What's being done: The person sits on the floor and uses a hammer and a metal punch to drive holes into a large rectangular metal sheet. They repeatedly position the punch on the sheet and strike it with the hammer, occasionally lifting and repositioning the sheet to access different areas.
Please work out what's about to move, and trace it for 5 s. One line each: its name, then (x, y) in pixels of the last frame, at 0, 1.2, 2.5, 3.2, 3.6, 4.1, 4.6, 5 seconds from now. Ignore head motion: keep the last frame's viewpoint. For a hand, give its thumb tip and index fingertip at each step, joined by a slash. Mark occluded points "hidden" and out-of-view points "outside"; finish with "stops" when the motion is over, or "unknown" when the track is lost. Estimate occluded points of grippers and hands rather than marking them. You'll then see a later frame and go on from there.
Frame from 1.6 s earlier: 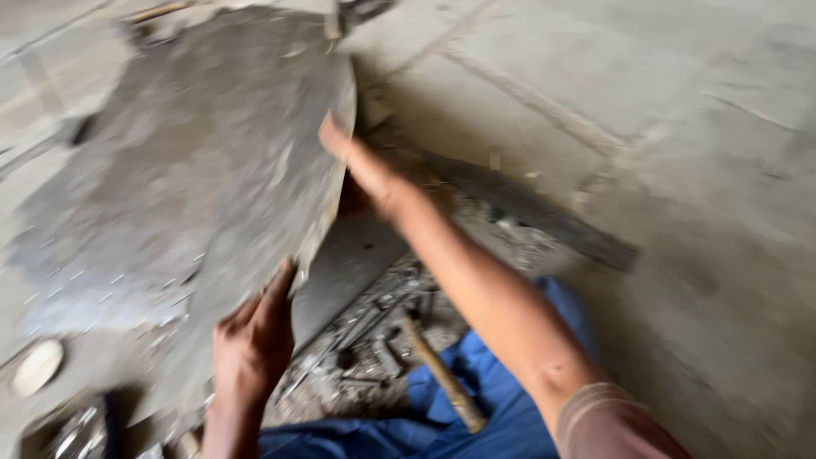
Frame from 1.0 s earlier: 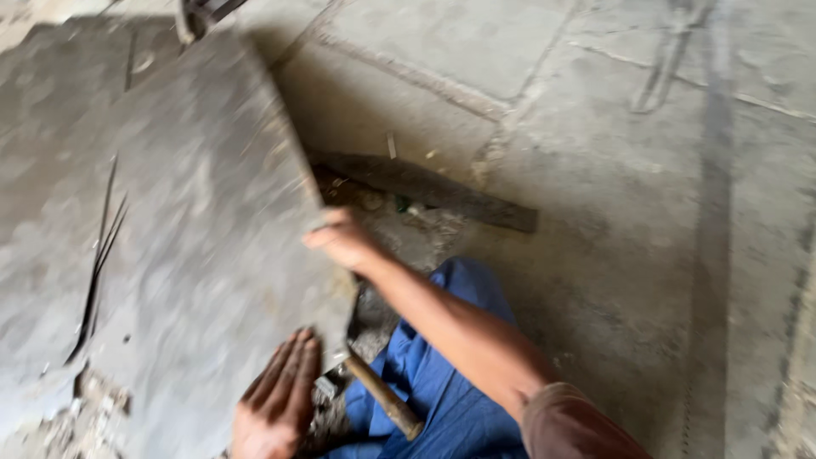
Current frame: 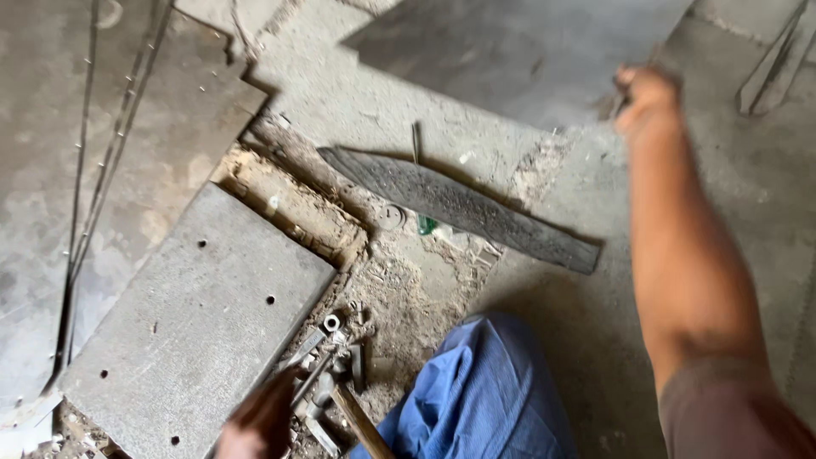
grey metal sheet: (535, 45) hidden (399, 133) stops
rust-spotted metal sheet with rivets: (153, 147) (153, 147) (93, 227) outside (126, 255) (146, 270) (177, 282) (186, 276)
ball-peen hammer with wooden handle: (357, 421) (357, 421) (357, 421) (357, 421) (357, 421) (234, 340) (270, 309) (241, 321)
left hand: (289, 387)/(296, 372) (155, 325)/(146, 326) (233, 327)/(208, 306) (189, 311)/(194, 301) (250, 298)/(274, 292) (248, 310)/(242, 285) (250, 306)/(249, 281) (257, 300)/(257, 276)
right hand: (622, 72)/(627, 66) (248, 326)/(257, 286) (315, 209)/(307, 206) outside (376, 371)/(385, 341) (309, 330)/(291, 292) (318, 311)/(307, 271) (301, 312)/(277, 274)

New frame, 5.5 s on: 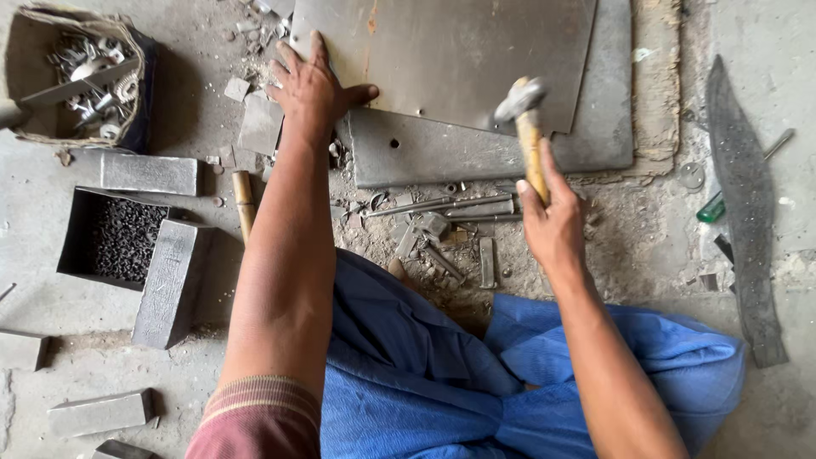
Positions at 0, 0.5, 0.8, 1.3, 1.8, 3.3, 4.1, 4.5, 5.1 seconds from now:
rust-spotted metal sheet with rivets: (453, 54) (457, 59) (476, 60) (509, 52) (552, 62) (554, 43) (567, 50) (561, 85) (558, 81)
ball-peen hammer with wooden handle: (532, 150) (524, 145) (550, 134) (477, 123) (549, 123) (439, 121) (531, 120) (448, 110) (456, 109)
left hand: (374, 99)/(308, 26) (370, 95)/(300, 16) (392, 74)/(336, 33) (391, 70)/(330, 24) (436, 52)/(422, 60) (453, 132)/(355, 84) (464, 146)/(442, 144) (451, 162)/(458, 133) (444, 165)/(453, 131)
right hand: (523, 189)/(548, 149) (516, 176)/(541, 127) (535, 174)/(582, 130) (481, 161)/(505, 111) (542, 171)/(587, 128) (452, 144)/(468, 88) (524, 151)/(563, 96) (465, 132)/(485, 81) (463, 139)/(474, 87)

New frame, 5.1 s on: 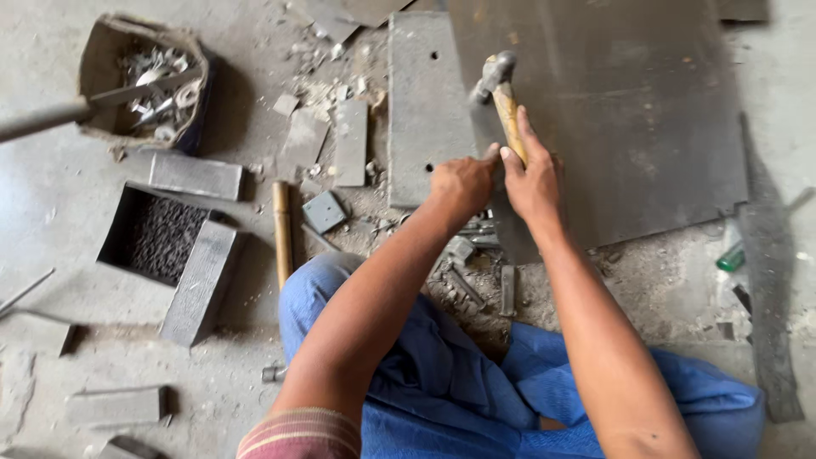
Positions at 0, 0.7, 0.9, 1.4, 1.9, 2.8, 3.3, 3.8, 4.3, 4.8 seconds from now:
rust-spotted metal sheet with rivets: (599, 108) (592, 72) (591, 55) outside outside (513, 21) (504, 2) outside outside (422, 23)
ball-peen hammer with wooden handle: (509, 121) (541, 259) (561, 273) (641, 254) (728, 230) (502, 109) (556, 238) (617, 147) (607, 167) (525, 149)
left hand: (479, 175)/(491, 143) (450, 47)/(444, 56) (469, 51)/(454, 81) (505, 68)/(511, 87) (494, 81)/(501, 78) (428, 69)/(368, 49) (310, 5)/(320, 19) (306, 4)/(323, 22) (485, 128)/(493, 130) (448, 147)/(439, 119)
right hand: (505, 151)/(523, 104) (525, 251)/(529, 245) (546, 260)/(545, 251) (611, 262)/(622, 240) (707, 245)/(747, 201) (496, 138)/(521, 94) (546, 225)/(567, 195) (605, 140)/(640, 106) (593, 171)/(626, 127) (530, 158)/(555, 119)

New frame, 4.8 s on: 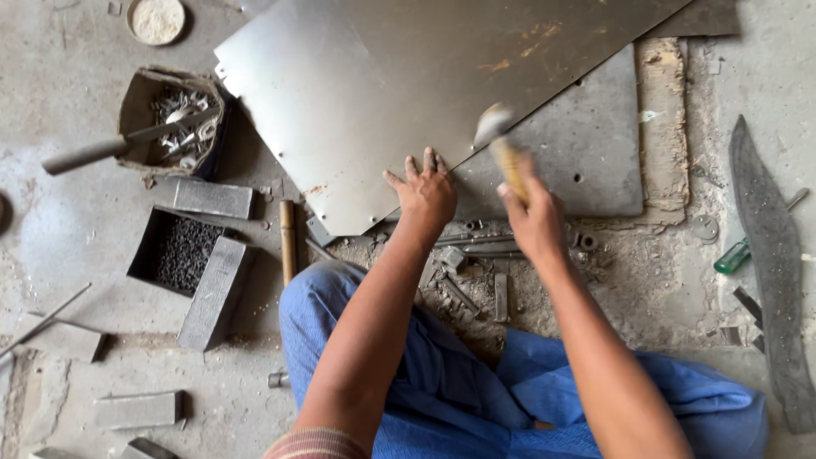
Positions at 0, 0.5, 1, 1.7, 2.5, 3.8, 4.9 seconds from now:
rust-spotted metal sheet with rivets: (414, 70) (419, 80) (445, 72) (481, 92) (513, 100) (578, 112) (596, 102)
ball-peen hammer with wooden handle: (510, 172) (533, 201) (557, 235) (576, 193) (524, 207) (627, 183) (484, 180)
left hand: (444, 175)/(437, 151) (357, 138)/(298, 151) (407, 145)/(383, 145) (473, 143)/(464, 168) (435, 107)/(433, 103) (516, 170)/(485, 183) (458, 116)/(419, 95)
right hand: (515, 180)/(536, 143) (526, 224)/(551, 192) (544, 238)/(576, 207) (557, 212)/(589, 180) (517, 226)/(540, 190) (594, 205)/(648, 164) (478, 203)/(502, 165)

